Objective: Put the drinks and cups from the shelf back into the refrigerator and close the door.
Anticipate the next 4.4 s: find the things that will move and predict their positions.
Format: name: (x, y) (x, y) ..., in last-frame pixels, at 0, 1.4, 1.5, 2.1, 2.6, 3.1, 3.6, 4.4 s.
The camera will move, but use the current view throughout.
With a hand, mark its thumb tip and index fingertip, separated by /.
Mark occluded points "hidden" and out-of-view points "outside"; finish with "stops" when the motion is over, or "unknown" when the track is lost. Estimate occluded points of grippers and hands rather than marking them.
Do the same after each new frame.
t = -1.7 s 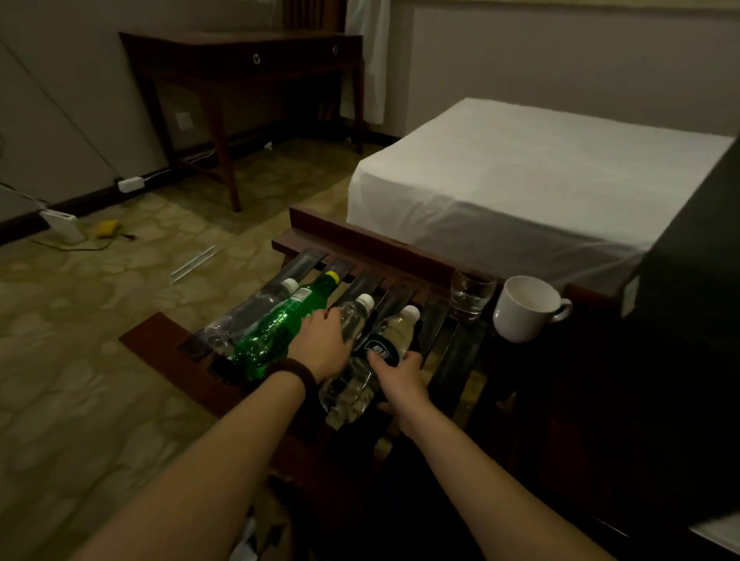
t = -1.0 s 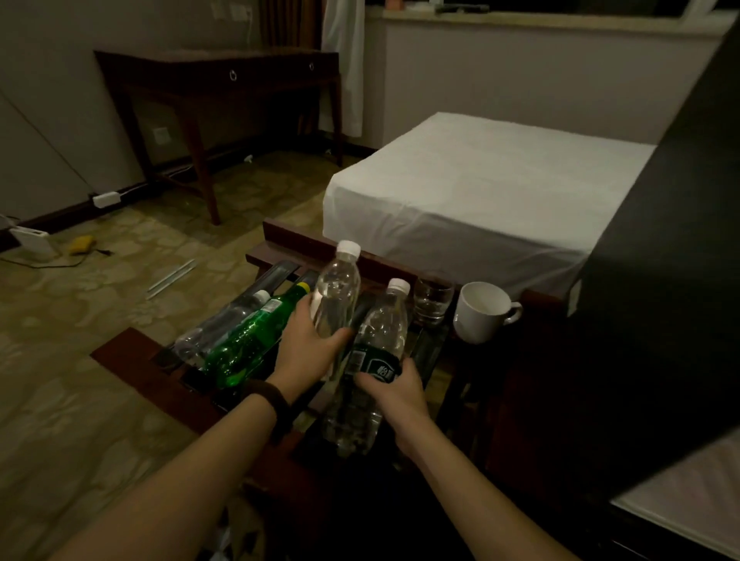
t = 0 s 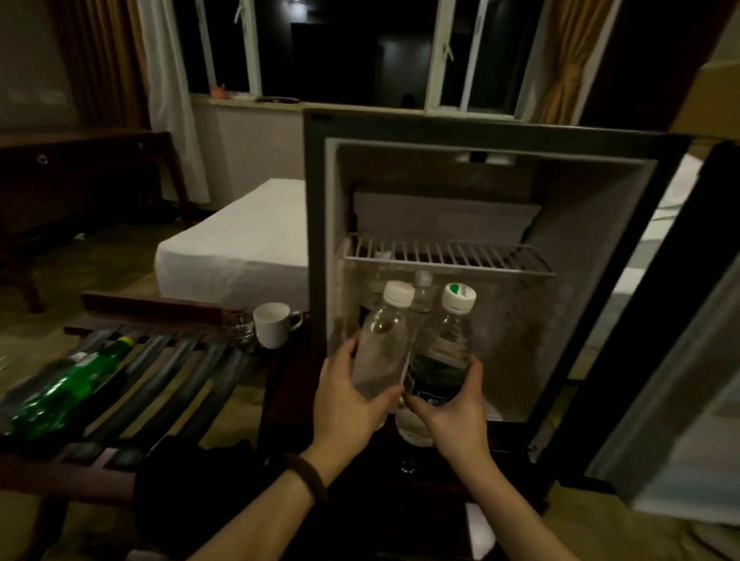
clear bottle with white cap: (382, 353) (455, 313) stops
water bottle with dark green label: (437, 364) (488, 316) (489, 317) (497, 316) stops
water bottle with white label: (40, 383) (40, 383) (40, 383) (40, 383) (40, 383) (40, 383) (43, 383) (133, 353)
green soda bottle with yellow cap: (69, 390) (69, 390) (69, 390) (69, 390) (69, 390) (69, 390) (78, 384) (181, 352)
left hand: (405, 386)/(365, 331) (453, 330)/(442, 305) (455, 333)/(446, 308) (390, 335)/(388, 321) (116, 393)/(106, 375) (32, 385)/(23, 369) (52, 378)/(41, 358) (139, 364)/(128, 339)
right hand: (399, 396)/(447, 345) (471, 326)/(498, 312) (469, 327)/(490, 319) (400, 332)/(419, 308) (172, 386)/(184, 369) (89, 385)/(102, 374) (51, 374)/(115, 359) (159, 383)/(193, 326)

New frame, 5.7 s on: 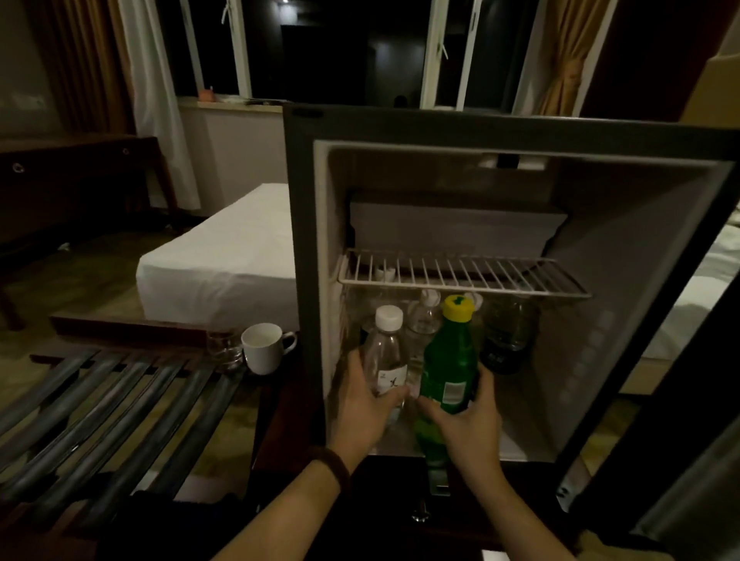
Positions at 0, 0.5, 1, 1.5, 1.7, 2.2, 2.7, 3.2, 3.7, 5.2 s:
green soda bottle with yellow cap: (447, 376) (431, 357) stops
clear glass tumbler: (225, 349) (225, 349) (225, 349) (225, 349) (225, 349) (225, 349) (225, 339) (214, 346) (149, 341) (410, 232)
white ceramic mug: (264, 348) (264, 348) (264, 348) (264, 348) (264, 348) (264, 348) (266, 343) (254, 342) (220, 327) (540, 240)
left hand: (410, 389)/(379, 347) (394, 383)/(363, 342) (400, 375)/(360, 338) (326, 412)/(315, 372) (244, 421)/(228, 384) (204, 381)/(186, 357) (235, 345)/(204, 323) (224, 352)/(191, 329) (173, 349)/(114, 316) (443, 234)/(383, 201)
right hand: (412, 400)/(459, 356) (406, 378)/(444, 342) (406, 387)/(455, 346) (324, 412)/(317, 389) (252, 433)/(253, 401) (227, 375)/(269, 345) (239, 356)/(290, 333) (227, 353)/(276, 328) (180, 350)/(251, 301) (505, 241)/(582, 204)

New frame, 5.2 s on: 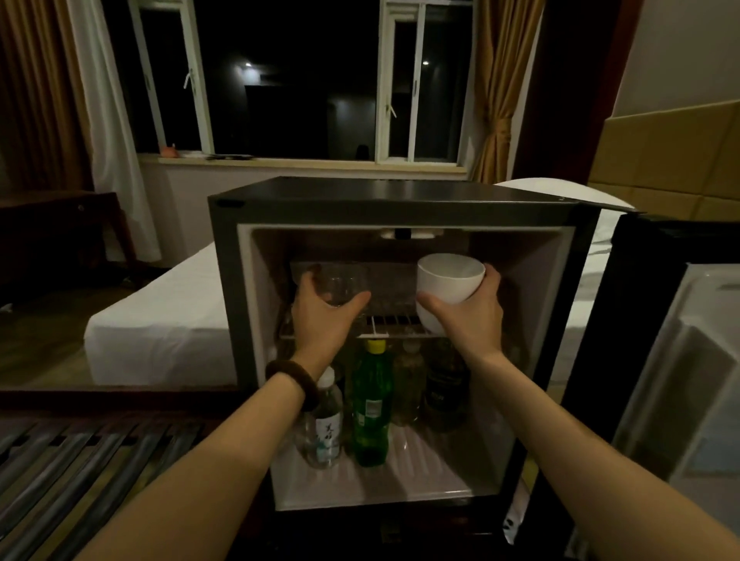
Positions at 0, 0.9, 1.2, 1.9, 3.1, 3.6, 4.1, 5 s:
mini refrigerator door: (676, 387) (676, 387) (676, 387) (676, 387) (676, 387) hidden hidden (416, 487)
left hand: (366, 290)/(315, 262) (363, 290)/(329, 263) (371, 292)/(321, 261) (407, 390)/(388, 347) (529, 518)/(537, 489) (607, 540)/(619, 495) unknown
right hand: (420, 293)/(481, 258) (410, 298)/(464, 266) (417, 294)/(477, 260) (481, 424)/(501, 374) (646, 506)/(659, 444) unknown

